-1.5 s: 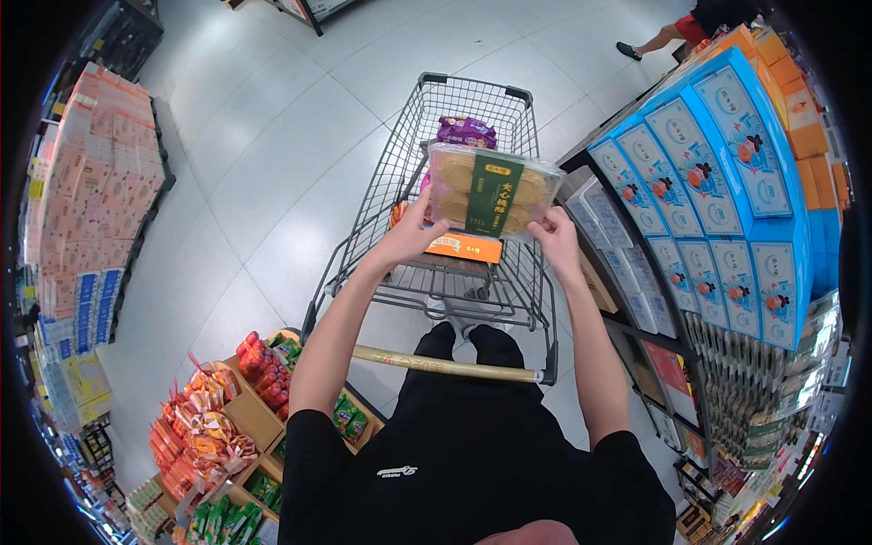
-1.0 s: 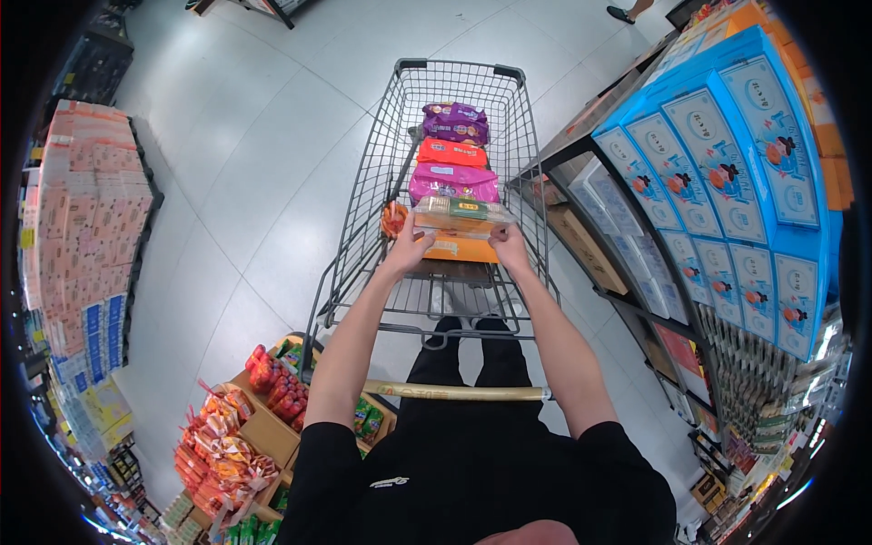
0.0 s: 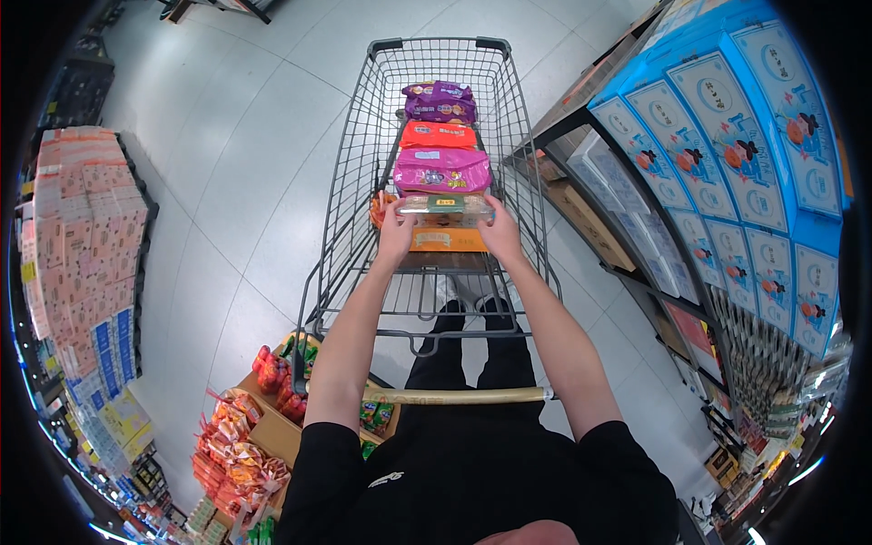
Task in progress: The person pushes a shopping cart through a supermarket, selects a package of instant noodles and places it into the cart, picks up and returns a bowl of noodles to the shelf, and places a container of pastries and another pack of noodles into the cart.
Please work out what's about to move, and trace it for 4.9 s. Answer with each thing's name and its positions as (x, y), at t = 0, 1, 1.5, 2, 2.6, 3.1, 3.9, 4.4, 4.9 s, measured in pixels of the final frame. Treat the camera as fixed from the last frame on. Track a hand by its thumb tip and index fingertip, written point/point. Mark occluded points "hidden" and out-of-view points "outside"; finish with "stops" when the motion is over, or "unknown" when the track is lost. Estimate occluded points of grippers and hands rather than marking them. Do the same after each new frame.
wire shopping cart: (436, 198) (436, 198) (439, 197) (445, 215) (464, 237) (466, 239) (401, 203) (346, 178) (316, 147)
clear pastry container with green label: (444, 208) (441, 227) (443, 266) (458, 270) (477, 279) (481, 285) (424, 241) (366, 205) (333, 174)
pink noodle multipack: (441, 172) (441, 172) (441, 172) (442, 168) (442, 176) (438, 175) (389, 151) (363, 128) (356, 107)
red noodle multipack: (439, 136) (439, 136) (439, 136) (440, 138) (437, 148) (431, 149) (377, 130) (349, 108) (344, 89)
left hand: (415, 216)/(405, 203) (391, 227)/(390, 208) (348, 329)/(353, 334) (365, 349)/(359, 357) (381, 360)/(381, 364) (391, 370)/(393, 373) (369, 338)/(374, 343) (322, 292)/(329, 298) (290, 255)/(296, 263)
right hand: (482, 221)/(489, 196) (489, 247)/(493, 215) (523, 364)/(519, 352) (515, 372)/(523, 358) (540, 349)/(539, 339) (536, 345)/(537, 334) (520, 291)/(518, 277) (477, 275)/(484, 257) (443, 255)/(453, 245)

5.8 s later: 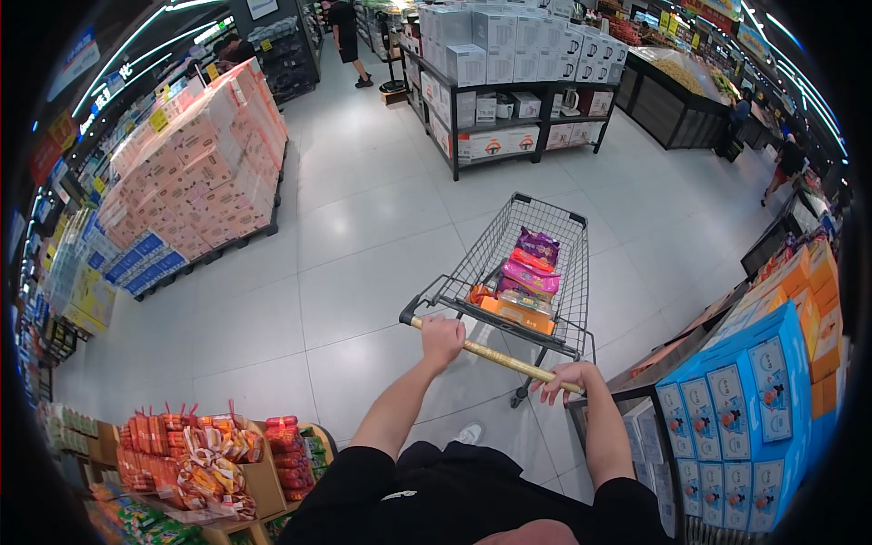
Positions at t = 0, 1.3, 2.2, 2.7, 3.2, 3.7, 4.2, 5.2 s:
wire shopping cart: (525, 279) (579, 258) (618, 255) (638, 247) (652, 237) (665, 221) (675, 214) (701, 212)
clear pastry container with green label: (525, 301) (569, 273) (608, 269) (632, 261) (646, 249) (660, 233) (671, 224) (697, 221)
pink noodle multipack: (530, 278) (583, 260) (622, 256) (643, 247) (655, 238) (667, 222) (677, 214) (702, 213)
red noodle multipack: (533, 262) (590, 249) (631, 248) (650, 239) (661, 229) (672, 215) (681, 208) (706, 208)
left hand: (462, 324)/(457, 334) (512, 258)/(503, 261) (529, 248)/(527, 245) (556, 241)/(554, 237) (579, 231)/(578, 228) (606, 218)/(605, 217) (625, 211)/(623, 208) (653, 202)/(652, 199)
right hand: (544, 393)/(535, 392) (551, 348)/(557, 346) (584, 335)/(585, 335) (609, 322)/(612, 324) (637, 307)/(634, 306) (658, 286)/(655, 286) (671, 274)/(669, 274) (695, 256)/(694, 257)

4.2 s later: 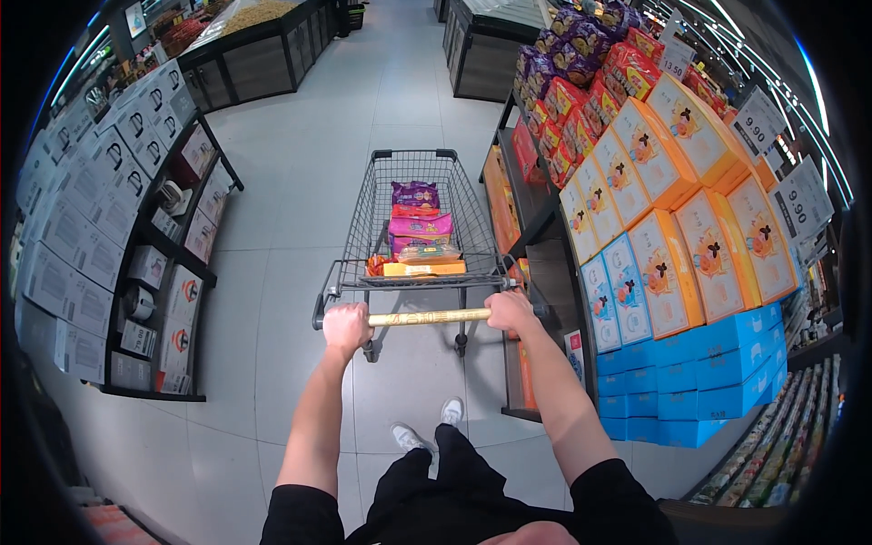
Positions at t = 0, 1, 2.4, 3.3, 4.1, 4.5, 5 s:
wire shopping cart: (417, 232) (428, 157) (418, 100) (434, 72) (446, 60) (454, 58) (470, 58)
clear pastry container with green label: (428, 253) (435, 176) (422, 114) (436, 85) (445, 68) (453, 65) (467, 65)
pink noodle multipack: (420, 228) (431, 156) (420, 100) (435, 74) (449, 60) (457, 58) (472, 59)
red noodle multipack: (416, 213) (429, 143) (418, 91) (436, 67) (449, 55) (459, 54) (474, 55)
left hand: (364, 320)/(360, 321) (366, 231)/(363, 230) (374, 146)/(373, 145) (387, 103)/(384, 102) (405, 77)/(403, 76) (413, 72)/(412, 70) (427, 66)/(425, 65)
right hand: (497, 320)/(489, 313) (482, 229)/(478, 227) (464, 154)/(461, 154) (460, 114)/(460, 116) (462, 95)/(463, 97) (463, 90)/(464, 93) (473, 89)/(474, 91)

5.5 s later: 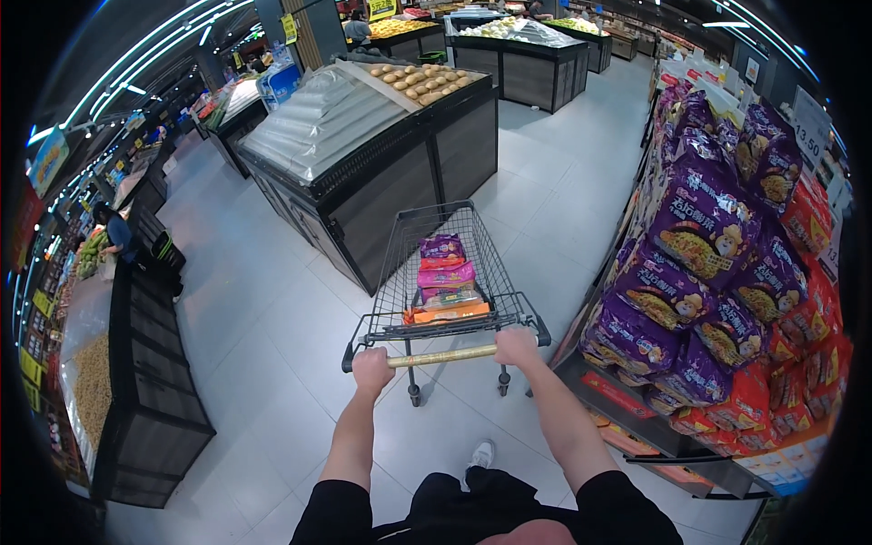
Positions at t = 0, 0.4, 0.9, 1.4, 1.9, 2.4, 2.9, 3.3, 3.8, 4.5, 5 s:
wire shopping cart: (440, 277) (445, 259) (455, 229) (471, 216) (500, 198) (519, 185) (526, 175) (532, 165) (534, 157) (537, 182) (539, 188)
clear pastry container with green label: (452, 300) (456, 285) (464, 259) (479, 249) (502, 231) (515, 213) (522, 200) (528, 192) (534, 184) (535, 187) (543, 185)
pink noodle multipack: (446, 277) (450, 263) (464, 239) (485, 230) (507, 216) (520, 200) (527, 190) (535, 183) (540, 176) (543, 179) (550, 176)
red noodle multipack: (443, 263) (449, 252) (466, 228) (488, 221) (511, 207) (525, 194) (531, 184) (539, 179) (543, 172) (546, 175) (554, 172)
left hand: (387, 361)/(384, 362) (384, 337)/(381, 338) (390, 289)/(387, 288) (402, 260)/(398, 259) (429, 234)/(426, 233) (444, 212)/(442, 211) (458, 196)/(455, 194) (471, 181)/(470, 179) (480, 174)/(479, 173) (471, 179)/(475, 175) (485, 174)/(481, 180)
right hand: (505, 353)/(502, 348) (497, 339)/(498, 336) (490, 313)/(492, 309) (492, 300)/(494, 298) (511, 271)/(512, 270) (522, 247)/(523, 247) (529, 227)/(531, 226) (535, 215)/(538, 213) (534, 210)/(540, 195) (547, 325)/(557, 333) (599, 305)/(597, 323)

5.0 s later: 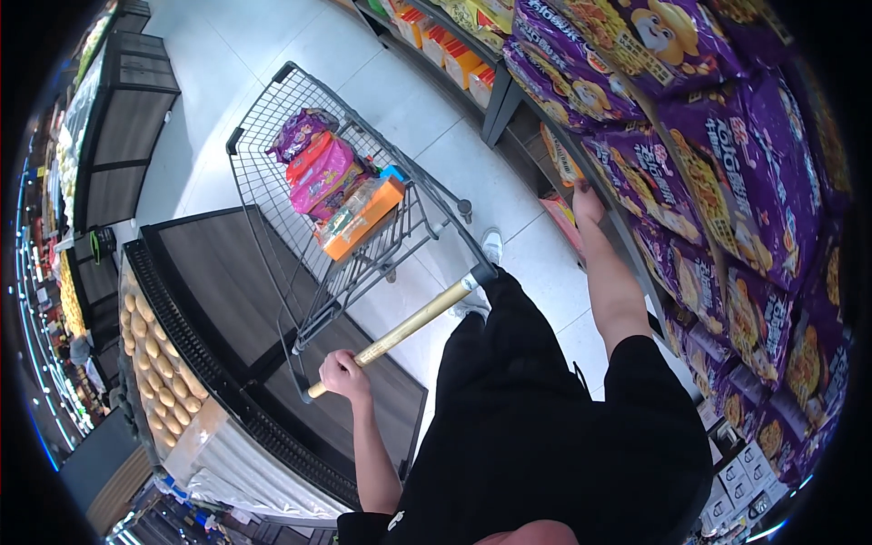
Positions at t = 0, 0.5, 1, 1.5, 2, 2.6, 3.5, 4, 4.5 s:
wire shopping cart: (341, 198) (341, 185) (335, 189) (347, 179) (351, 171) (339, 181) (336, 174) stops
orange noodle bag with handle: (561, 158) (569, 158) (560, 158) (562, 214) (563, 319) (202, 415) (237, 340) (246, 466) outside
left hand: (339, 350)/(352, 355) (334, 345)/(346, 350) (333, 341)/(343, 344) (345, 328)/(351, 333) (368, 338)/(361, 330) (352, 335)/(356, 318) unknown
right hand: (578, 177)/(589, 185) (607, 178)/(616, 181) (589, 174)/(600, 172) (592, 218)/(595, 223) (634, 300)/(637, 305) (266, 535)/(321, 520) (284, 278)/(298, 250) (308, 383)/(342, 366) (471, 498)/(485, 437)

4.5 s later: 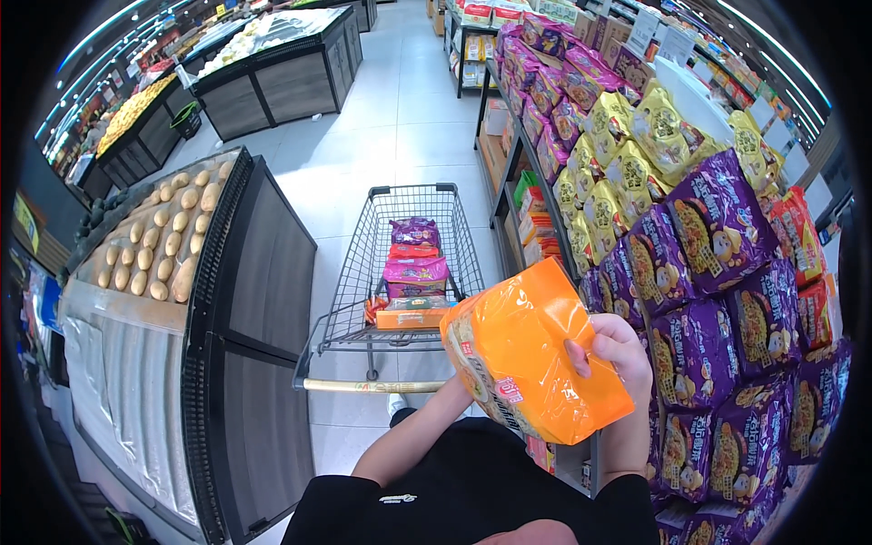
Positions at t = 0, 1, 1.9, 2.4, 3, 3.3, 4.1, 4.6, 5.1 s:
orange noodle bag with handle: (534, 352) (442, 260) (409, 242) (408, 236) (400, 235) (407, 228) (404, 249) (388, 258) (386, 261)
pink noodle multipack: (416, 272) (416, 272) (403, 284) (403, 281) (440, 270) (447, 253) (432, 254) (423, 254) (423, 254)
right hand: (599, 333)/(578, 356) (444, 228)/(442, 234) (423, 241)/(427, 249) (416, 244)/(421, 249) (405, 252)/(411, 251) (413, 240)/(419, 242) (388, 208)/(390, 208) (383, 248)/(385, 245) (381, 254)/(385, 254)

